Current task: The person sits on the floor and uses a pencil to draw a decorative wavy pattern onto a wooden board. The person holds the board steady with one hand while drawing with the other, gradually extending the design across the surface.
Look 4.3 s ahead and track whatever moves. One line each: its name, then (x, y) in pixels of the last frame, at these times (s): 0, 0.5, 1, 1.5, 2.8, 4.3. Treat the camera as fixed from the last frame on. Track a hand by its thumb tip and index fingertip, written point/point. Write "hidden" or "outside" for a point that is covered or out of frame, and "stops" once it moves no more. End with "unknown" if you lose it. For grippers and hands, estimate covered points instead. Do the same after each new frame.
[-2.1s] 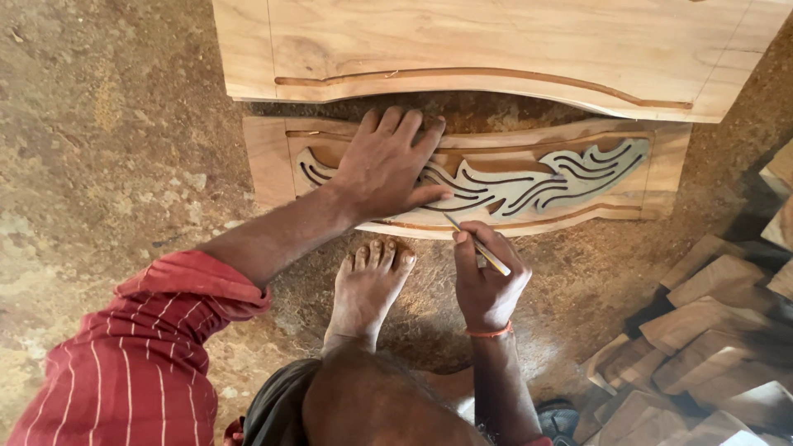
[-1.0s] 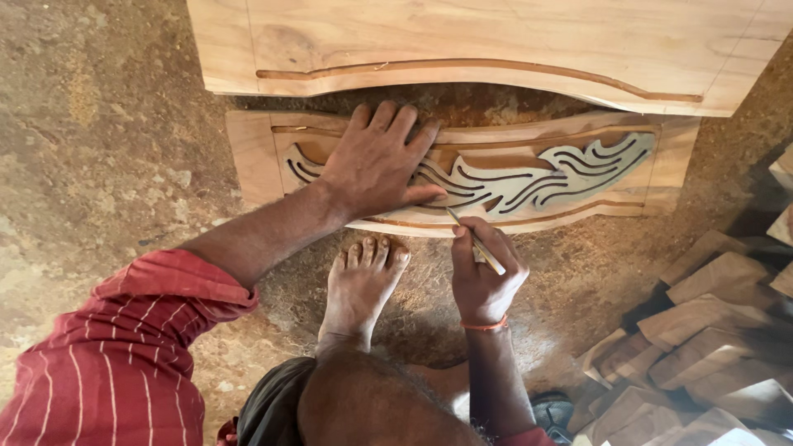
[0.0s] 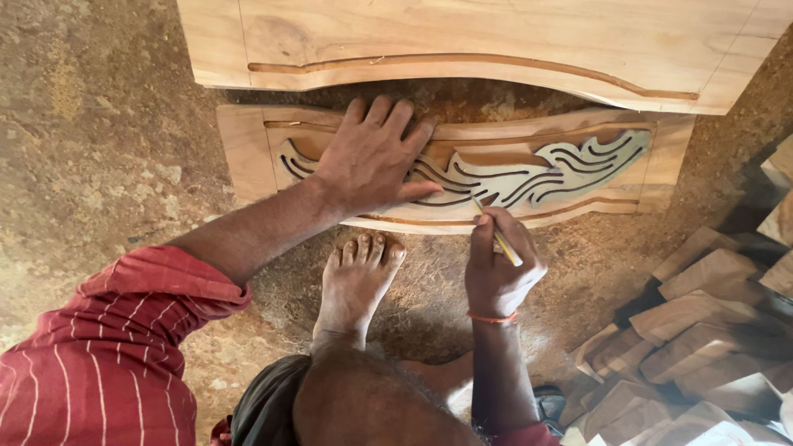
yellow and silver pencil: (497, 232) (502, 230) (511, 227) (510, 215) (540, 211) (534, 208)
left hand: (437, 194)/(426, 120) (441, 194)/(428, 121) (442, 194)/(429, 121) (444, 194)/(432, 120) (462, 190)/(451, 120) (464, 191)/(455, 116)
right hand: (491, 213)/(487, 209) (497, 211)/(493, 207) (502, 208)/(500, 204) (498, 200)/(498, 198) (526, 197)/(523, 196) (518, 193)/(518, 190)

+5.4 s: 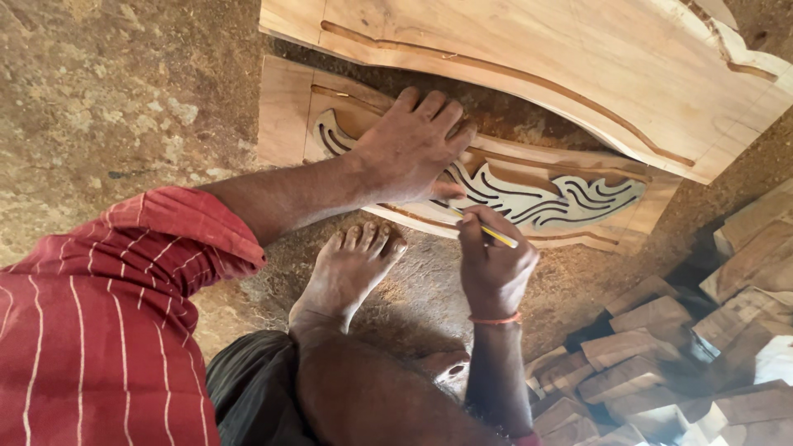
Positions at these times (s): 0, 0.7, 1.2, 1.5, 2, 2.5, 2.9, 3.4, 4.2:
yellow and silver pencil: (481, 225) (470, 227) (464, 225) (470, 226) (462, 224) (460, 225) (461, 225) (459, 226) (457, 214)
left hand: (458, 201)/(464, 127) (459, 200)/(466, 126) (458, 200)/(464, 125) (458, 199)/(462, 126) (460, 196)/(463, 123) (403, 257)/(431, 199) (407, 271)/(441, 214) (412, 267)/(438, 213) (418, 265)/(438, 210)
right hand: (470, 213)/(465, 213) (461, 210)/(455, 207) (451, 209)/(448, 205) (457, 212)/(452, 208) (448, 208)/(448, 201) (448, 210)/(446, 205) (445, 209)/(447, 205) (444, 209)/(448, 206) (441, 198)/(438, 196)

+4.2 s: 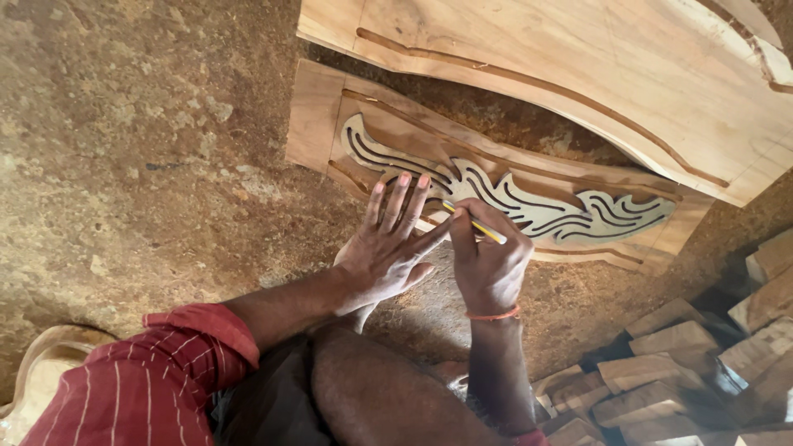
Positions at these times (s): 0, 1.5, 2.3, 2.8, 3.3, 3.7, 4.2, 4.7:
yellow and silver pencil: (476, 223) (469, 211) (472, 210) (469, 211) (469, 234) (469, 233) (472, 241) (478, 250)
right hand: (461, 206)/(458, 204) (455, 199)/(456, 196) (456, 201)/(456, 196) (449, 201)/(450, 196) (454, 212)/(454, 207) (459, 217)/(459, 209) (463, 223)/(465, 213) (472, 233)/(474, 221)

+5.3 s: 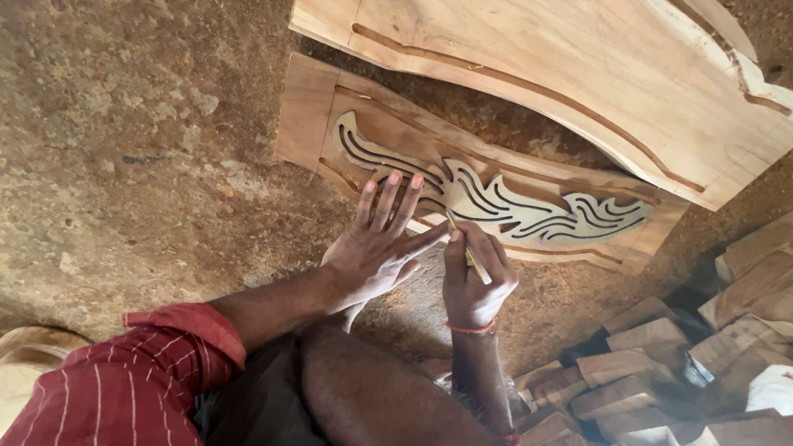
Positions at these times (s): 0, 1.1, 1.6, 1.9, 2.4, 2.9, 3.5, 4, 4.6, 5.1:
yellow and silver pencil: (468, 248) (504, 259) (523, 258) (525, 258) (531, 256) (533, 255) (703, 341) (655, 199) (560, 180) (654, 189)
left hand: (421, 269)/(452, 224) (416, 267)/(452, 224) (414, 267)/(450, 223) (416, 267)/(450, 224) (414, 268)/(449, 224) (415, 266)/(450, 221) (414, 283)/(451, 233) (364, 252)/(382, 167) (437, 292)/(498, 241) (487, 234)/(534, 191)
right hand: (460, 229)/(462, 218) (497, 238)/(494, 233) (516, 237)/(509, 238) (520, 238)/(510, 236) (524, 236)/(521, 233) (527, 238)/(521, 233) (668, 320)/(672, 312) (631, 180)/(627, 175) (544, 168)/(541, 160) (622, 174)/(621, 159)

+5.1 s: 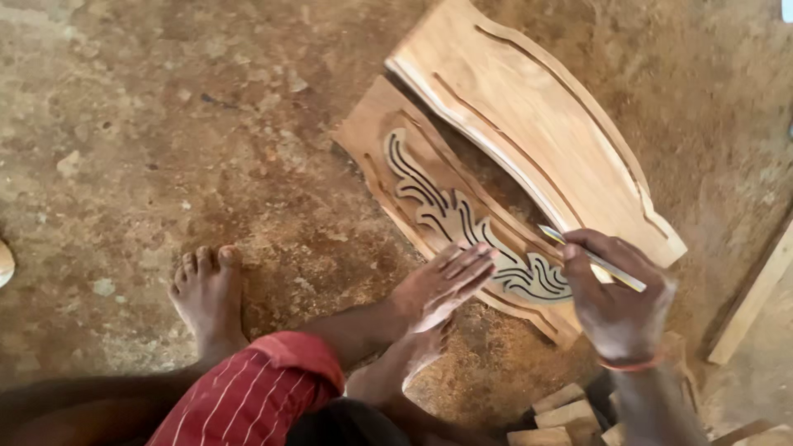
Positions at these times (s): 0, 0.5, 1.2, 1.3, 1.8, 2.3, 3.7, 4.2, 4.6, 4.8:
yellow and silver pencil: (592, 258) (541, 218) (510, 219) (507, 219) (493, 220) (487, 226) (479, 210) (469, 202) (463, 196) (463, 197)
left hand: (444, 300)/(493, 267) (477, 303)/(504, 250) (468, 301)/(507, 257) (468, 302)/(507, 260) (475, 320)/(504, 272) (480, 318)/(508, 277) (480, 319)/(513, 282) (478, 319)/(514, 278) (482, 318)/(515, 276) (484, 315)/(516, 275)
right hand: (572, 242)/(571, 233) (525, 210)/(519, 203) (493, 219)/(491, 210) (490, 218)/(486, 211) (481, 214)/(475, 212) (468, 225)/(471, 219) (468, 205)/(465, 201) (458, 198)/(455, 194) (449, 193)/(446, 187) (451, 193)/(446, 187)

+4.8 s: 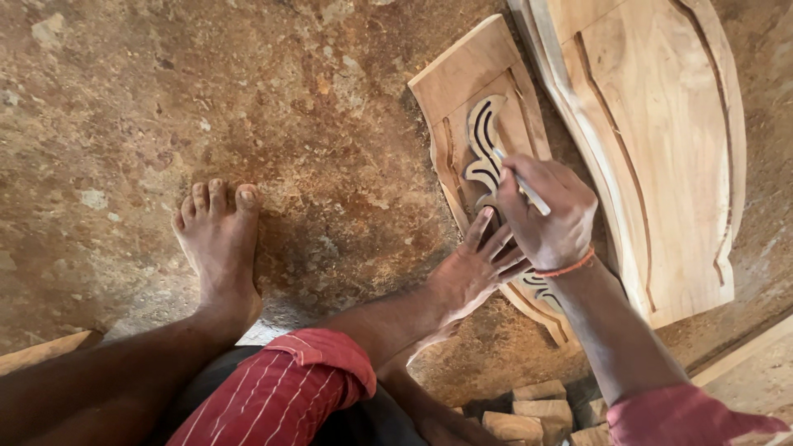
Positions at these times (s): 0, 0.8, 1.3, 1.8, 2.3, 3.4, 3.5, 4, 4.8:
yellow and silver pencil: (522, 182) (570, 187) (556, 194) (538, 191) (537, 188) (526, 176) (527, 177) (518, 167) (538, 141)
left hand: (490, 294)/(535, 265) (489, 288)/(543, 259) (486, 263)/(536, 231) (485, 272)/(530, 240) (486, 271)/(532, 237) (477, 266)/(528, 240) (475, 265)/(526, 242) (479, 273)/(526, 243) (503, 261)/(552, 231)
right hand: (509, 173)/(506, 164) (556, 173)/(552, 165) (543, 179)/(537, 175) (527, 184)/(524, 171) (525, 178)/(522, 170) (514, 164)/(510, 157) (514, 164)/(510, 155) (506, 154)/(506, 141) (524, 130)/(523, 119)

